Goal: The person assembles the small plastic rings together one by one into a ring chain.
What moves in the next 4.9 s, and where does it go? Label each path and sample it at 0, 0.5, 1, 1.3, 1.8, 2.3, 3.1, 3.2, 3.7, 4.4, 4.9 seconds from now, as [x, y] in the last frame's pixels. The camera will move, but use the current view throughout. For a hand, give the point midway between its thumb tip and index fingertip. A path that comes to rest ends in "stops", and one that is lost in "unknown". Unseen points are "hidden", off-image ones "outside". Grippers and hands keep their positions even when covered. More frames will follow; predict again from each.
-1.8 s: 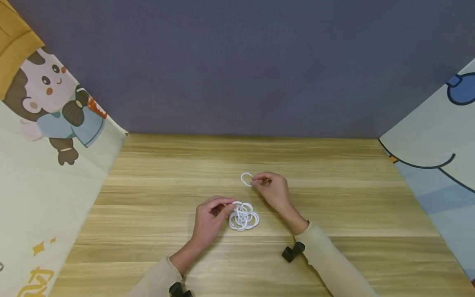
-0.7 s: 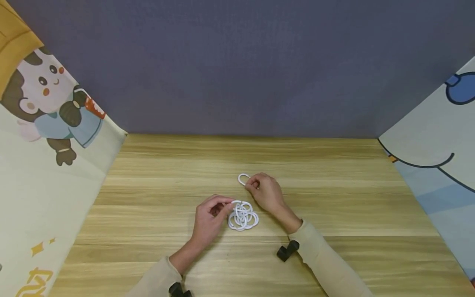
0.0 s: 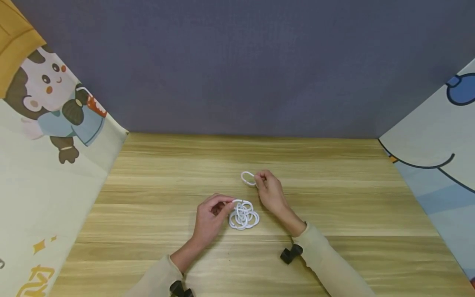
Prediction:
small white plastic ring: [249, 178] [251, 184] [256, 183] [263, 182] [258, 192] [251, 197] [256, 194] [256, 193] [253, 191] [245, 199] [242, 199]
right hand: [258, 177] [260, 185] [266, 190] [271, 190] [266, 199] [259, 204] [262, 204] [262, 202] [259, 201] [251, 207] [255, 201]

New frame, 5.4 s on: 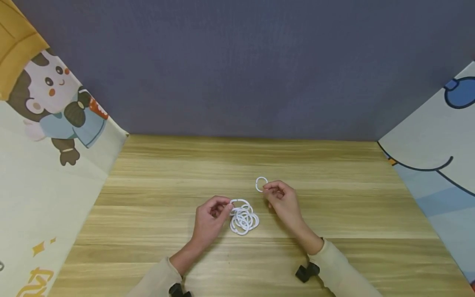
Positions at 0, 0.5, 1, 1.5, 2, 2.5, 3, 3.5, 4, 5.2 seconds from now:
small white plastic ring: [261, 184] [261, 184] [261, 184] [262, 187] [265, 191] [263, 188] [262, 187] [261, 193] [251, 203] [250, 204]
right hand: [266, 192] [271, 184] [270, 182] [268, 185] [268, 186] [268, 185] [270, 185] [268, 191] [259, 201] [258, 201]

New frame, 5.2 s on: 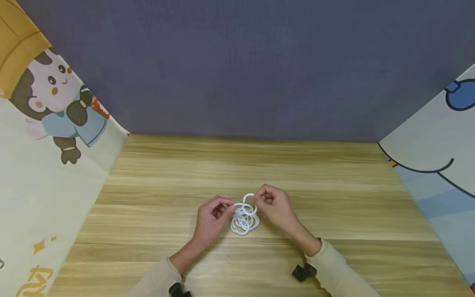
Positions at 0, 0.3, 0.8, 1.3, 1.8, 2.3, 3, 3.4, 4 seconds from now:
small white plastic ring: [243, 210] [243, 207] [242, 203] [242, 204] [241, 206] [247, 203] [255, 200] [263, 197] hidden
small white plastic ring: [250, 204] [252, 195] [251, 191] [247, 194] [245, 196] [252, 190] [261, 186] [269, 185] hidden
right hand: [258, 202] [261, 198] [259, 199] [255, 202] [253, 203] [260, 198] [269, 194] [278, 193] unknown

